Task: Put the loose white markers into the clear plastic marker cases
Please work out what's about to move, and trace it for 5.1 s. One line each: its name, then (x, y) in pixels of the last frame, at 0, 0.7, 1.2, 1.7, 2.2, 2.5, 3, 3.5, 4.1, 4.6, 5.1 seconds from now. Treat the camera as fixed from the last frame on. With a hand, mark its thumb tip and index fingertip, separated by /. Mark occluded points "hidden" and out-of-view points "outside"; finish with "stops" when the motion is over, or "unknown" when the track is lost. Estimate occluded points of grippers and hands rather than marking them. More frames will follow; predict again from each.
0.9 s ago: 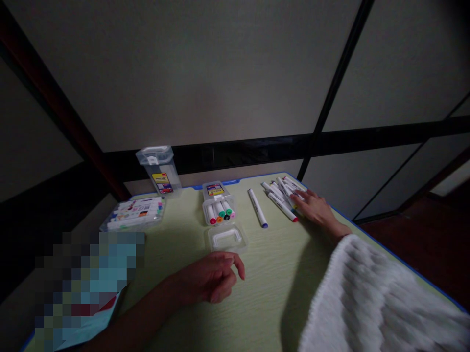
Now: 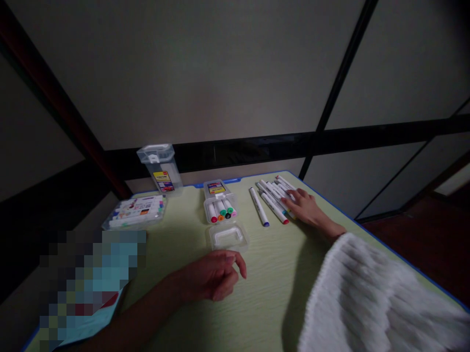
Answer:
white marker with blue ends: (259, 206) (255, 207) (251, 206) (248, 206) (248, 208) (249, 209) (250, 191) (246, 188) (232, 214) (229, 235) (240, 249)
bunch of white markers with colored ends: (278, 198) (268, 201) (268, 200) stops
left hand: (239, 258)/(243, 277) (239, 257)/(244, 277) (239, 257)/(245, 277) (239, 257)/(244, 277) (240, 257)/(245, 276) (240, 257)/(245, 277) (239, 257)/(244, 277) (238, 256)/(245, 276) (224, 234)/(239, 270) (214, 233)/(218, 268) (228, 259)/(232, 280)
right hand: (284, 202)/(282, 194) (274, 205)/(276, 196) unknown

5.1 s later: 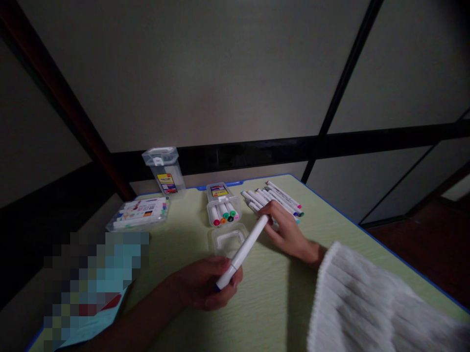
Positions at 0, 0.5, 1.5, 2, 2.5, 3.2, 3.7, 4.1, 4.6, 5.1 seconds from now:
white marker with blue ends: (242, 252) (243, 255) (245, 249) (249, 247) (249, 248) (250, 250) (255, 247) (255, 248) (253, 252) (255, 249)
left hand: (231, 262)/(234, 284) (234, 262)/(237, 285) (233, 260)/(233, 281) (235, 259)/(250, 282) (236, 262)/(242, 282) (232, 272)/(237, 285) (251, 287)/(253, 283) (251, 288)/(252, 283) (256, 302)/(248, 282) (252, 283)/(257, 277)
right hand: (262, 221)/(256, 219) (258, 212)/(261, 226) (258, 213)/(261, 220) (266, 207)/(264, 215) (264, 206)/(261, 217) (259, 212)/(267, 221) (263, 208)/(268, 221) (264, 207)/(269, 218) (260, 208)/(258, 224) (264, 209)/(261, 224)

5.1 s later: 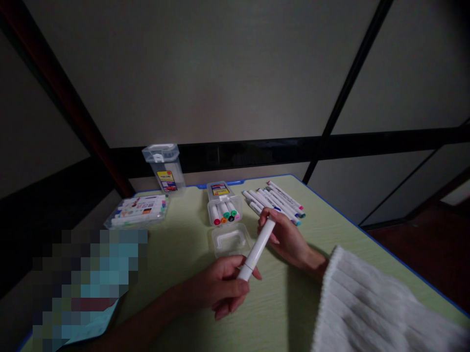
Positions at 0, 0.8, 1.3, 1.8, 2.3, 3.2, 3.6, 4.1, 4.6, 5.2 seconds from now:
left hand: (253, 285)/(258, 279) (255, 293)/(253, 282) (255, 296)/(251, 278) (250, 275)/(259, 275) (252, 282)/(254, 277) (254, 288)/(254, 279) (252, 282)/(254, 273) (251, 276)/(259, 270) (252, 283)/(258, 273) (251, 286)/(257, 276)
right hand: (267, 209)/(263, 225) (266, 211)/(265, 227) (267, 209)/(260, 228) (269, 212)/(262, 224) (261, 214)/(259, 233) (262, 215)/(259, 232) (254, 226)/(260, 231) (258, 225)/(260, 230) (258, 217)/(256, 233) (258, 217)/(258, 234)

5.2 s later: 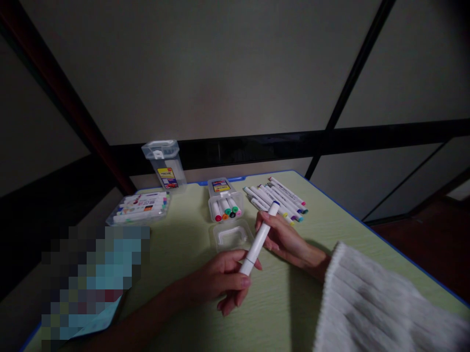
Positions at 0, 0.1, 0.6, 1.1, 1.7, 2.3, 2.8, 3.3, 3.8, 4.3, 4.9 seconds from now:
white marker with blue ends: (258, 242) (258, 242) (260, 240) (259, 238) (259, 232) (260, 233) (259, 233) (259, 236) (257, 239) (257, 236) (250, 254)
left hand: (253, 282)/(258, 271) (252, 283)/(258, 272) (255, 275)/(258, 273) (251, 268)/(258, 269) (251, 265)/(261, 269) (252, 262)/(249, 278) (251, 260)/(252, 276) (251, 261)/(260, 274) (254, 277)/(249, 274) (252, 274)/(250, 274) (251, 281)/(254, 286)
right hand: (259, 213)/(259, 230) (260, 213)/(259, 230) (257, 220)/(261, 233) (257, 218)/(260, 232) (259, 218)/(261, 230) (254, 227)/(258, 234) (255, 223)/(257, 231) (255, 226)/(260, 234) (254, 227)/(256, 236) (258, 230)/(248, 229) (248, 246)/(255, 254)

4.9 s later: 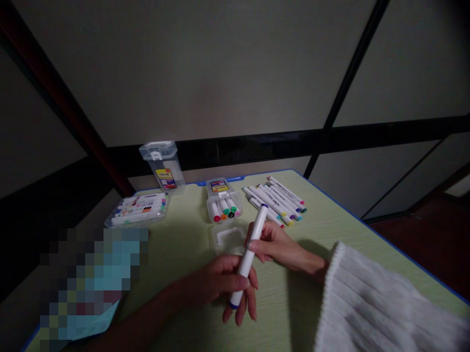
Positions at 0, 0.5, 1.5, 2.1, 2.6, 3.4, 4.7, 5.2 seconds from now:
white marker with blue ends: (249, 254) (244, 259) (243, 261) (242, 260) (241, 263) (243, 271) (243, 263) (245, 265)
left hand: (250, 281)/(253, 286) (248, 271)/(252, 285) (253, 274)/(244, 284) (249, 268)/(247, 281) (245, 259)/(251, 280) (256, 281)/(253, 287) (254, 274)/(248, 282) (249, 264)/(255, 283)
right hand: (247, 246)/(254, 254) (260, 211)/(251, 230) (260, 213)/(254, 238) (261, 211)/(251, 233) (261, 217)/(250, 230) (254, 219)/(257, 242) (247, 229)/(255, 237) (250, 230)/(250, 228)

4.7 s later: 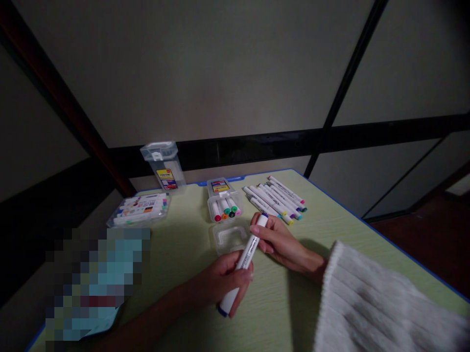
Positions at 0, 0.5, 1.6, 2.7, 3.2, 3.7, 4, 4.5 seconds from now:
white marker with blue ends: (245, 262) (246, 264) (247, 275) (251, 277) (253, 278) (252, 278) (253, 278) (250, 267)
left hand: (255, 272)/(250, 281) (250, 263)/(256, 282) (254, 293)/(250, 282) (256, 298)/(259, 284) (258, 305)/(258, 279) (258, 306)/(257, 281) (258, 305)/(258, 284) (258, 306)/(255, 286)
right hand: (248, 228)/(256, 237) (251, 229)/(251, 228) (244, 235)/(241, 218) (247, 242)/(241, 218) (247, 244)/(240, 220) (252, 234)/(238, 216) (250, 235)/(240, 219) (256, 226)/(247, 221)

